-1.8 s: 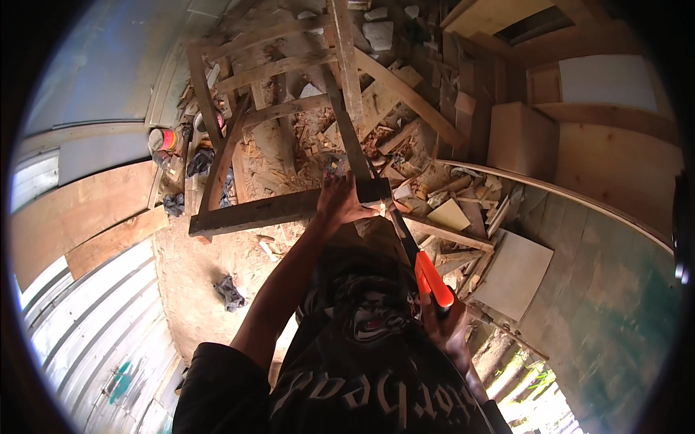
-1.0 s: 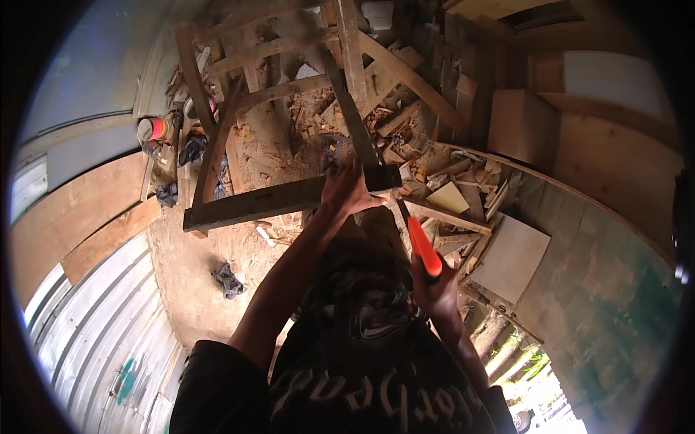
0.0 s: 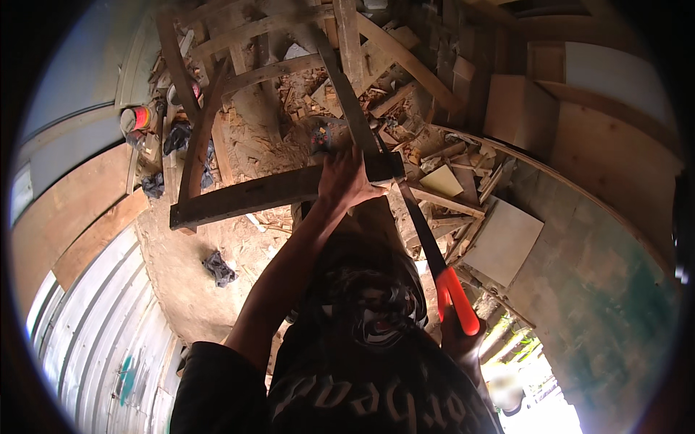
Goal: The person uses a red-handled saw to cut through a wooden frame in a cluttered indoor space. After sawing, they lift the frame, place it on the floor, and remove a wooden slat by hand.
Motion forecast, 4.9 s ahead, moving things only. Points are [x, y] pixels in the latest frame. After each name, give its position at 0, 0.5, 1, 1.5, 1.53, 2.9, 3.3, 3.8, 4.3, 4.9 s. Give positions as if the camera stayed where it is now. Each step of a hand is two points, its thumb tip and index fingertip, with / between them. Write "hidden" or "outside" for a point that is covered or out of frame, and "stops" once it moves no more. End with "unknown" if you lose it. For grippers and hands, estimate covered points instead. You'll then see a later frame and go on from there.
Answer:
red-handled hand saw: [429, 247] [417, 230] [405, 194] [414, 206] [421, 228] [449, 122] [445, 116] [423, 155] [443, 144] [425, 234]
wooden frame with slats: [277, 78] [280, 75] [281, 78] [274, 71] [276, 69] [267, 53] [241, 10] [261, 12] [266, 52] [279, 84]
left hand: [382, 192]/[357, 142] [383, 201]/[361, 164] [384, 205]/[363, 164] [384, 187]/[362, 141] [383, 186]/[361, 141] [383, 139]/[357, 92] [369, 41]/[356, 15] [367, 57]/[334, 39] [375, 136]/[336, 104] [379, 207]/[354, 170]
right hand: [442, 301]/[442, 301] [429, 283]/[431, 290] [414, 248]/[418, 258] [430, 264]/[431, 278] [437, 285]/[437, 296] [429, 196]/[428, 198] [427, 180]/[427, 180] [424, 185]/[416, 191] [447, 168]/[440, 180] [432, 288]/[433, 289]

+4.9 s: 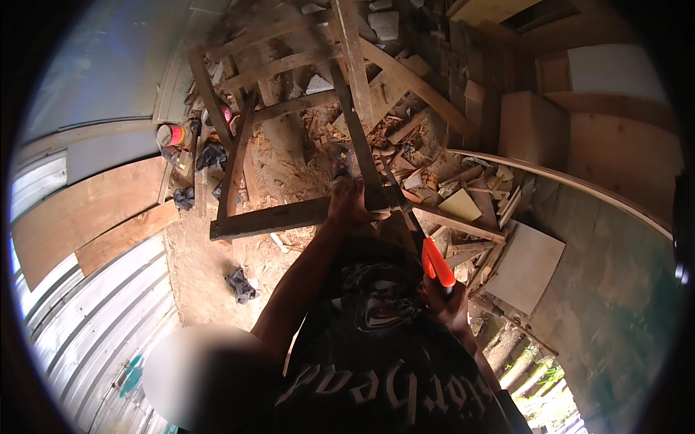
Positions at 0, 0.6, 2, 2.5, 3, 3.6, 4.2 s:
red-handled hand saw: [418, 230] [411, 232] [405, 235] [414, 266] [401, 190] [419, 233] [398, 171]
wooden frame with slats: [293, 106] [288, 107] [299, 108] [293, 107] [299, 103] [279, 104] [302, 91]
left hand: [385, 216]/[362, 183] [380, 199]/[359, 165] [382, 208]/[360, 180] [379, 209]/[360, 175] [383, 206]/[362, 173] [382, 202]/[361, 175] [381, 198]/[362, 166]
right hand: [427, 284]/[429, 287] [417, 277]/[418, 287] [408, 278]/[408, 276] [411, 297]/[413, 297] [412, 257]/[411, 262] [426, 285]/[431, 290] [404, 235]/[405, 240]

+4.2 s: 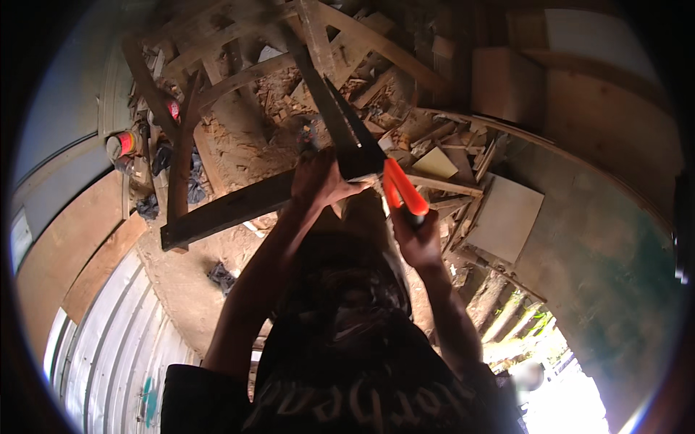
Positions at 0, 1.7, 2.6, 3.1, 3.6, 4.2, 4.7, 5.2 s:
red-handled hand saw: [380, 157] [374, 167] [386, 90] [370, 52] [374, 72] [343, 8] [356, 20] [378, 90]
wooden frame with slats: [248, 78] [238, 86] [197, 21] [198, 17] [211, 16] [211, 11] [215, 10] [221, 4]
left hand: [361, 185]/[333, 151] [356, 183]/[335, 148] [323, 44]/[294, 30] [282, 3]/[268, 28] [282, 9]/[267, 33] [281, 11]/[269, 36] [281, 9]/[268, 32] [272, 12]/[258, 31]
right hand: [398, 230]/[400, 234] [379, 224]/[380, 212] [396, 177]/[398, 185] [394, 126]/[400, 143] [397, 143]/[401, 154] [358, 80]/[369, 100] [389, 110]/[389, 117] [386, 152]/[390, 151]

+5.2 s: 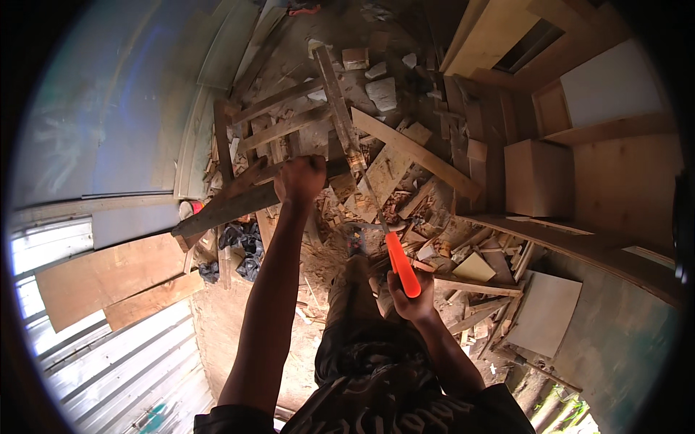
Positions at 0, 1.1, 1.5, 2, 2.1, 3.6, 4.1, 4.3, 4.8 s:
red-handled hand saw: [387, 230] [383, 189] [390, 228] [397, 235] [364, 156] [368, 139] [371, 195] [374, 199] [360, 155]
wooden frame with slats: [280, 141] [281, 141] [281, 141] [275, 146] [280, 141] [279, 136] [294, 130] [292, 129] [283, 132]
left hand: [316, 155]/[309, 167] [321, 149]/[312, 162] [319, 151]/[313, 163] [318, 148]/[312, 161] [325, 145]/[317, 157] [331, 146]/[322, 161] [320, 149]/[312, 160] [319, 146]/[312, 158] [322, 149]/[316, 163]
right hand: [389, 278]/[391, 278] [402, 252]/[403, 254] [398, 289]/[398, 282] [406, 289]/[408, 281] [376, 209]/[380, 216] [380, 193]/[385, 202] [381, 246]/[386, 245] [383, 262]/[392, 248] [370, 200]/[377, 204]

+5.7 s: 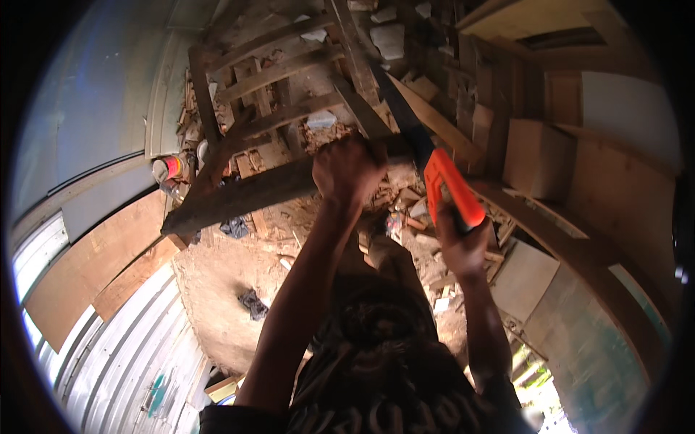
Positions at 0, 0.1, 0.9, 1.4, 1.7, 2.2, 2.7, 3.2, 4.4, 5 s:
red-handled hand saw: [421, 146] [437, 204] [414, 127] [419, 136] [449, 205] [458, 197] [438, 188] [430, 161] [426, 178] [415, 135]
wooden frame with slats: [282, 111] [278, 109] [295, 101] [294, 105] [288, 97] [297, 107] [289, 112] [296, 101] [302, 98] [295, 96]
left hand: [366, 134]/[354, 151] [363, 136]/[353, 152] [361, 132]/[353, 145] [363, 134]/[353, 147] [366, 133]/[356, 147] [367, 128]/[358, 144] [373, 135]/[363, 151] [362, 121]/[349, 132] [362, 126]/[349, 137] [357, 120]/[346, 129]
right hand: [445, 213]/[444, 224] [454, 270]/[454, 273] [428, 192]/[430, 198] [431, 204]/[434, 208] [466, 272]/[464, 269] [485, 267]/[481, 279] [450, 250]/[450, 250] [442, 214]/[440, 207] [435, 235]/[433, 230] [420, 188]/[422, 193]

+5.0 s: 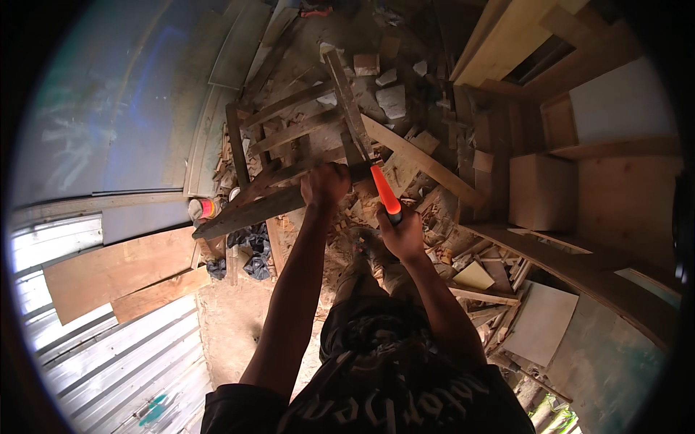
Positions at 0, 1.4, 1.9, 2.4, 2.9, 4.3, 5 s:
red-handled hand saw: [375, 168] [427, 257] [421, 245] [385, 170] [402, 191] [383, 161] [461, 255]
wooden frame with slats: [295, 146] [293, 144] [295, 146] [290, 148] [294, 145] [299, 138] [281, 154]
right hand: [381, 210]/[386, 215] [440, 299]/[442, 304] [436, 297]/[441, 301] [401, 216]/[402, 222] [411, 245]/[414, 249] [399, 202]/[402, 212] [454, 263]/[460, 265]

